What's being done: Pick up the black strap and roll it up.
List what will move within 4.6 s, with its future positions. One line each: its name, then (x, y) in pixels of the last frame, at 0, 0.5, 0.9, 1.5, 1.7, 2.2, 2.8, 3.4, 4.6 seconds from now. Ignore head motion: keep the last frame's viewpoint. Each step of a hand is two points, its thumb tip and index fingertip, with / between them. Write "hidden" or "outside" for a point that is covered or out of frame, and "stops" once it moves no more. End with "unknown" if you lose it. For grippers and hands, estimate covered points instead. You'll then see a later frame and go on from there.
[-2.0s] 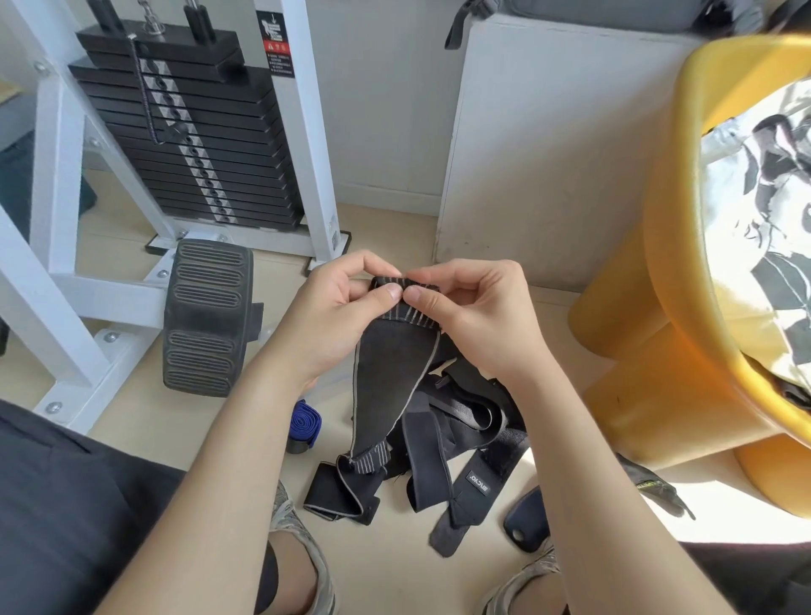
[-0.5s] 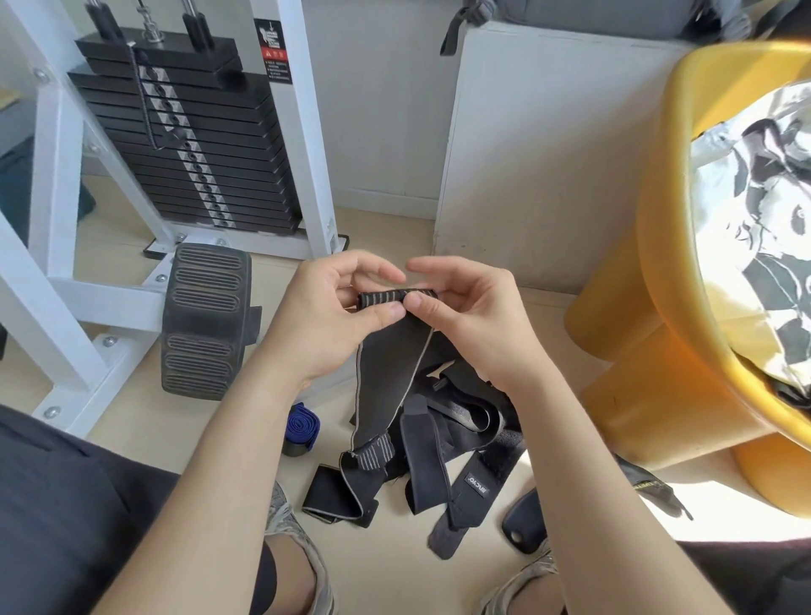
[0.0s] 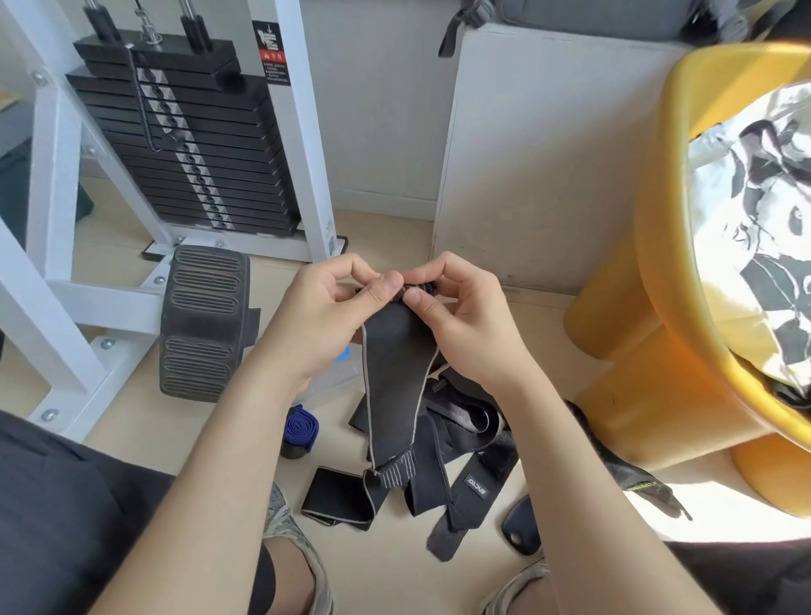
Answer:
black wrap with grey trim and striped patches: (397, 368) (398, 363) (396, 362) (395, 360) (393, 353) (399, 355) (386, 358) (393, 350) (382, 338)
left hand: (399, 279)/(384, 299) (410, 303)/(395, 288) (392, 297)/(398, 279) (398, 292)/(396, 274) (394, 268)/(403, 286) (394, 288)/(408, 293) (392, 269)/(397, 287) (403, 293)/(405, 272) (397, 260)/(400, 270)
right hand: (410, 294)/(411, 293) (411, 288)/(409, 289) (415, 283)/(411, 289) (407, 280)/(403, 288) (401, 288)/(408, 281) (415, 282)/(421, 294) (407, 280)/(409, 291) (415, 256)/(417, 290) (408, 253)/(412, 267)

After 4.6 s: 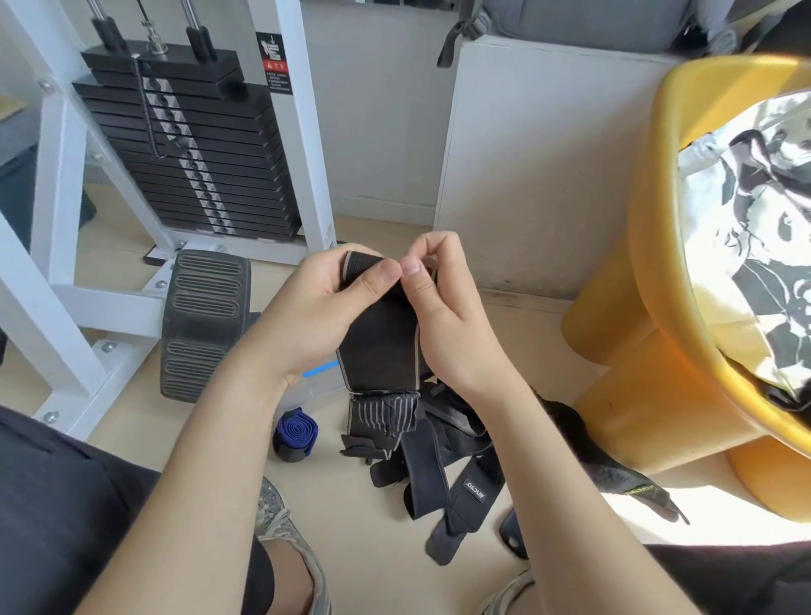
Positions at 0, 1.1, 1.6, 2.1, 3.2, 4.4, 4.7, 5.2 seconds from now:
black wrap with grey trim and striped patches: (380, 340) (394, 326) (396, 334) (388, 321) (392, 319) (393, 325) (382, 345) (371, 312)
left hand: (395, 263)/(399, 274) (391, 269)/(405, 258) (392, 280)/(404, 267) (390, 290)/(399, 263) (399, 284)/(396, 254) (387, 291)/(398, 283) (388, 280)/(402, 295) (372, 278)/(363, 260)
right hand: (406, 257)/(410, 270) (415, 256)/(416, 266) (410, 255)/(425, 295) (409, 253)/(410, 275) (408, 257)/(411, 255) (403, 305)/(407, 283) (390, 322)/(400, 284) (387, 298)/(381, 313)

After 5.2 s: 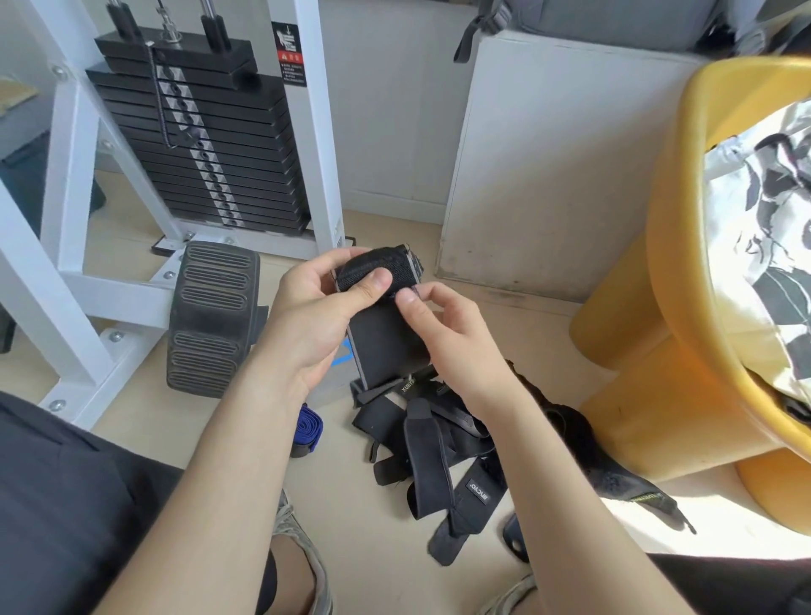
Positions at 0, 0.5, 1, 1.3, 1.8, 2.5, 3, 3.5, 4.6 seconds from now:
black wrap with grey trim and striped patches: (384, 311) (401, 339) (396, 310) (377, 313) (355, 312) (417, 328) (434, 319) (437, 301) (441, 318)
left hand: (387, 276)/(376, 257) (405, 320)/(392, 295) (388, 275)/(387, 261) (368, 264)/(359, 240) (358, 264)/(347, 244) (390, 326)/(409, 281) (416, 322)/(417, 317) (449, 349)/(426, 267) (468, 360)/(447, 285)
right hand: (401, 297)/(393, 312) (425, 276)/(405, 322) (406, 290)/(428, 289) (380, 328)/(391, 316) (372, 336)/(399, 335) (428, 310)/(416, 290) (464, 303)/(456, 312) (461, 295)/(455, 317) (433, 372)/(427, 361)

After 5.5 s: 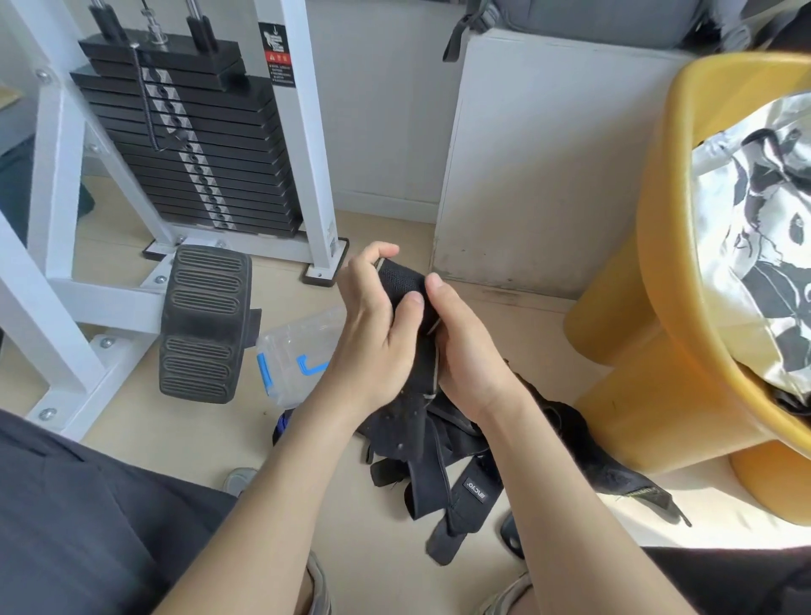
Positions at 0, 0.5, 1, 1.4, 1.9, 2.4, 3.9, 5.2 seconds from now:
black wrap with grey trim and striped patches: (408, 298) (415, 317) (376, 330) (396, 336) (408, 349) (408, 388) (335, 429) (323, 424)
black wrist strap with thumb hole: (427, 474) (427, 474) (427, 474) (427, 474) (427, 474) (427, 474) (417, 444) (412, 498)
left hand: (414, 293)/(400, 253) (421, 301)/(395, 282) (374, 316)/(375, 295) (368, 291)/(414, 321) (415, 353)/(400, 324) (406, 413)/(396, 347) (330, 443)/(330, 418) (425, 457)/(426, 448)
right hand: (425, 280)/(395, 295) (446, 280)/(419, 297) (426, 338)/(383, 333) (408, 321)/(426, 344) (413, 340)/(418, 360) (405, 382)/(395, 384) (439, 478)/(442, 485) (417, 547)/(420, 541)

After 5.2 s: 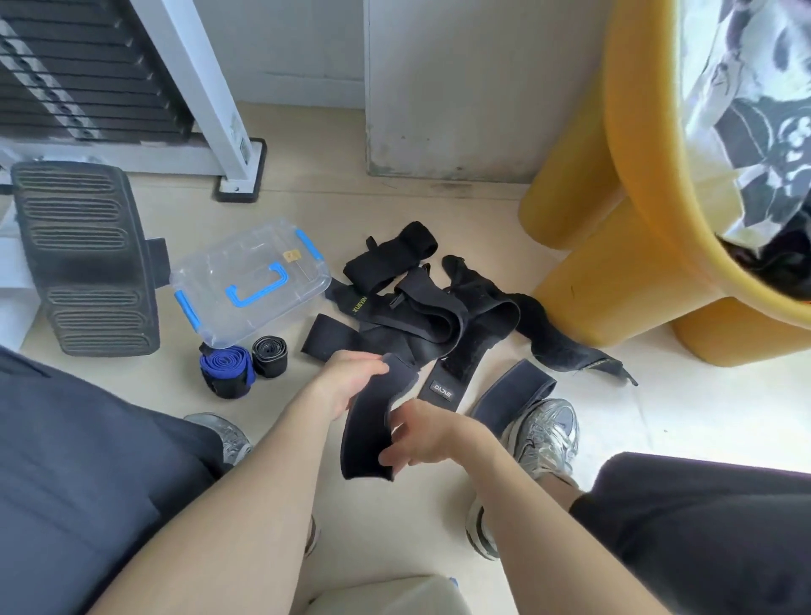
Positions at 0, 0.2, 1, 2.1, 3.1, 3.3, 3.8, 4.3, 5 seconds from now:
black wrist strap with thumb hole: (370, 421) (357, 419) (382, 416) (334, 351) (327, 323) (329, 320) (334, 319) (343, 343) (412, 357)
black wrist strap with thumb hole: (511, 397) (511, 397) (498, 396) (398, 281) (355, 223) (354, 227) (365, 243) (315, 237) (355, 338)
left hand: (386, 371)/(387, 362) (354, 372)/(355, 374) (388, 380)/(392, 384) (348, 288)/(364, 280) (343, 257)/(324, 252) (342, 253)/(328, 254) (326, 241)/(327, 241) (306, 229)/(333, 229) (336, 300)/(382, 255)
right hand: (387, 457)/(390, 452) (415, 465)/(392, 453) (512, 392)/(508, 394) (412, 245)/(412, 242) (371, 267)/(341, 231) (372, 266)/(345, 240) (361, 259)/(355, 262) (333, 268)/(331, 286) (349, 272)/(388, 303)

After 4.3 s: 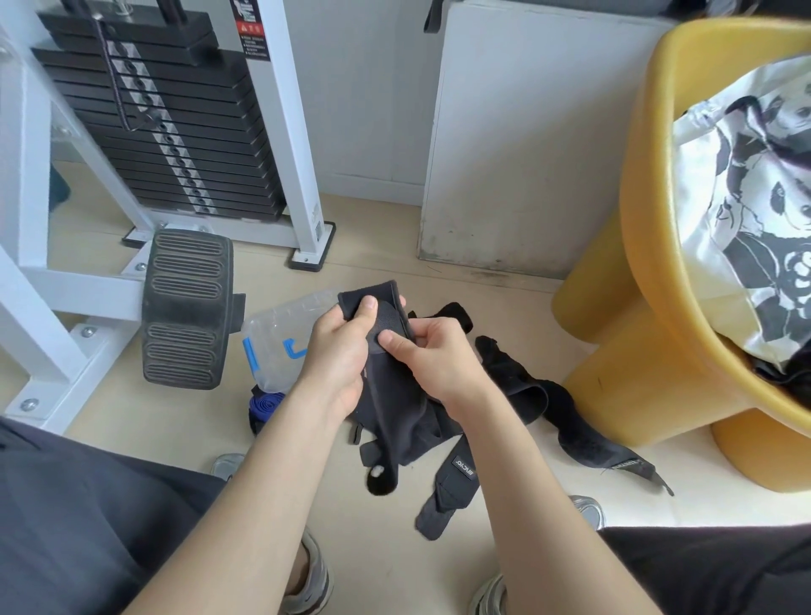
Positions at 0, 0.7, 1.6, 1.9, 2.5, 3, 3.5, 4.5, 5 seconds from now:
black wrist strap with thumb hole: (393, 387) (441, 403) (383, 398) (380, 406) (395, 381) (380, 381) (378, 375) stops
black wrist strap with thumb hole: (378, 308) (397, 390) (377, 533) (391, 517) (387, 496) (364, 495) (372, 472) (377, 471) (372, 475)
left hand: (367, 301)/(388, 302) (382, 360)/(425, 328) (389, 492)/(390, 496) (343, 384)/(354, 387) (382, 362)/(379, 337) (376, 335)/(387, 323) (365, 334)/(387, 328) (386, 343)/(385, 321) (383, 329)/(379, 333)
right hand: (384, 334)/(380, 348) (397, 338)/(425, 368) (383, 377)/(377, 341) (379, 405)/(380, 376) (393, 358)/(396, 351) (402, 333)/(398, 322) (395, 336)/(390, 336) (395, 331)/(391, 323) (389, 334)/(389, 329)

